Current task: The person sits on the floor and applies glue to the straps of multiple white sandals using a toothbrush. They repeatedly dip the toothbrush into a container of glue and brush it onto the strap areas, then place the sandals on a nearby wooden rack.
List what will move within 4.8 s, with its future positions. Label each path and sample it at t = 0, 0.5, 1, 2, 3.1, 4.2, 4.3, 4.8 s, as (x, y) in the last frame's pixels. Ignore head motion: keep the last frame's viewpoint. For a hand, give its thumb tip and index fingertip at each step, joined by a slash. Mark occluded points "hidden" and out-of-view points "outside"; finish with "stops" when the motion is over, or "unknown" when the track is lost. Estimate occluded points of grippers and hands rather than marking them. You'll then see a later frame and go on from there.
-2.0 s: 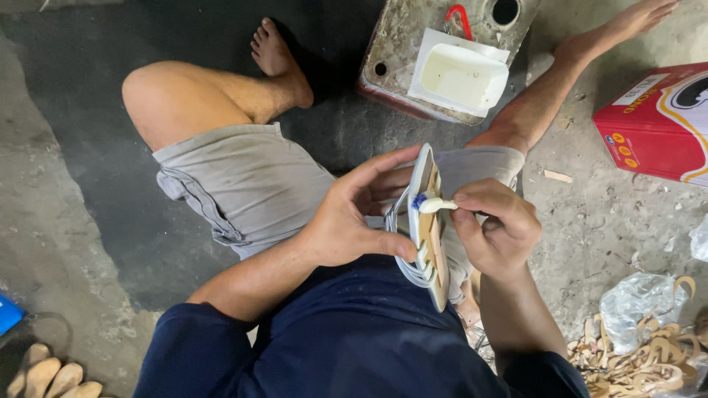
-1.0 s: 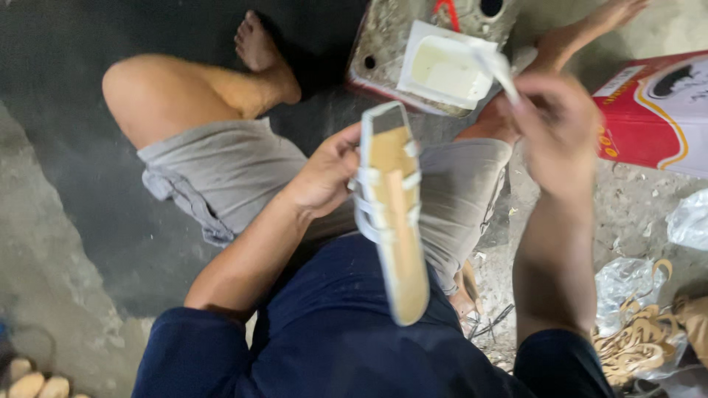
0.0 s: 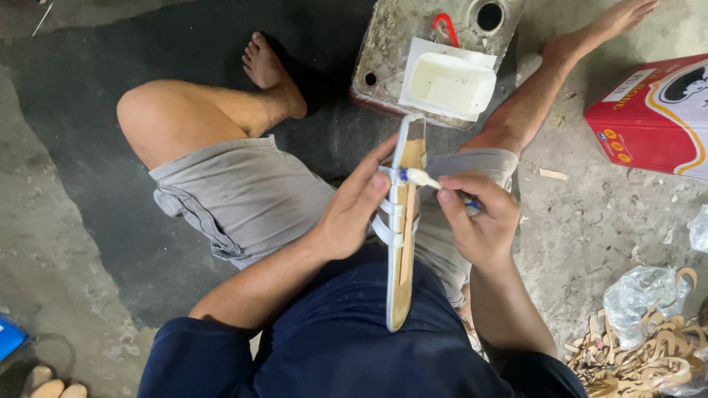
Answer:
white strappy sandal: (403, 221) (403, 222) (403, 224) (376, 232) (413, 220) (407, 207) stops
white and blue toothbrush: (445, 189) (448, 187) (450, 196) (412, 249) (448, 186) (449, 212) (449, 215) (453, 225)
left hand: (382, 176)/(397, 139) (386, 183)/(396, 139) (386, 181)/(396, 139) (339, 186)/(380, 153) (389, 191)/(390, 133) (383, 186)/(377, 125) (380, 181)/(374, 122) (385, 184)/(378, 125)
right hand: (445, 190)/(448, 183) (451, 188)/(455, 183) (451, 198)/(455, 191) (426, 235)/(427, 231) (446, 191)/(447, 182) (444, 213)/(446, 207) (444, 217)/(446, 211) (456, 223)/(457, 214)

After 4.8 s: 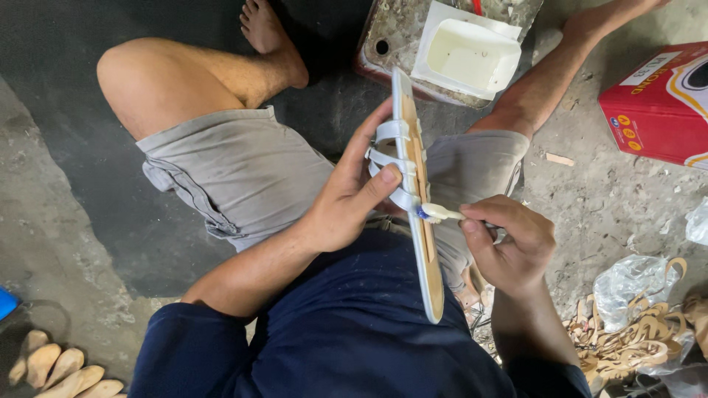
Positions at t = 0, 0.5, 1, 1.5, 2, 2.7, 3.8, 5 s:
white strappy sandal: (415, 195) (410, 187) (400, 146) (427, 123) (370, 121) (401, 173) (422, 157) (415, 179)
white and blue toothbrush: (464, 217) (462, 220) (497, 274) (555, 128) (509, 65) (436, 178) (476, 154) (457, 186)
left hand: (397, 172)/(390, 105) (385, 162)/(376, 94) (362, 109)/(358, 68) (400, 157)/(375, 88) (387, 163)/(347, 95) (402, 170)/(383, 169) (407, 205)/(415, 140) (395, 198)/(415, 126)
right hand: (466, 214)/(469, 205) (460, 217)/(464, 211) (450, 249)/(477, 225) (522, 138)/(532, 114) (494, 72)/(498, 63) (434, 187)/(437, 173) (474, 165)/(481, 150) (454, 186)/(460, 180)

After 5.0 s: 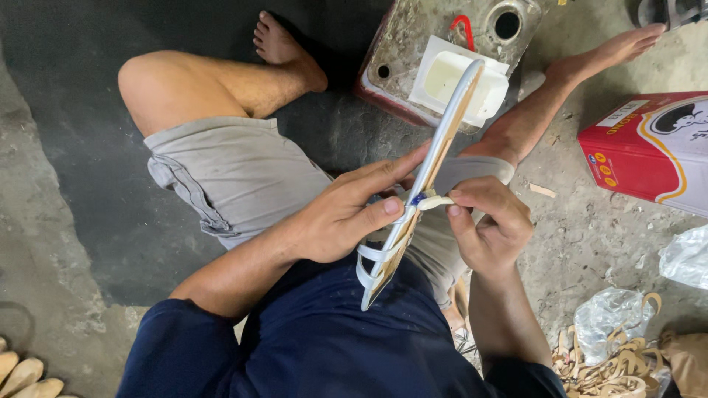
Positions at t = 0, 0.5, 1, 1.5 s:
white strappy sandal: (419, 190) (413, 172) (415, 167) (378, 158)
white and blue toothbrush: (455, 201) (446, 211) (437, 220) (489, 105)
left hand: (401, 206)/(421, 142) (394, 189)/(406, 125) (398, 185)/(410, 119) (362, 150)/(373, 119)
right hand: (452, 201)/(458, 196) (446, 210)/(448, 202) (440, 219)/(444, 212) (498, 126)/(496, 116)

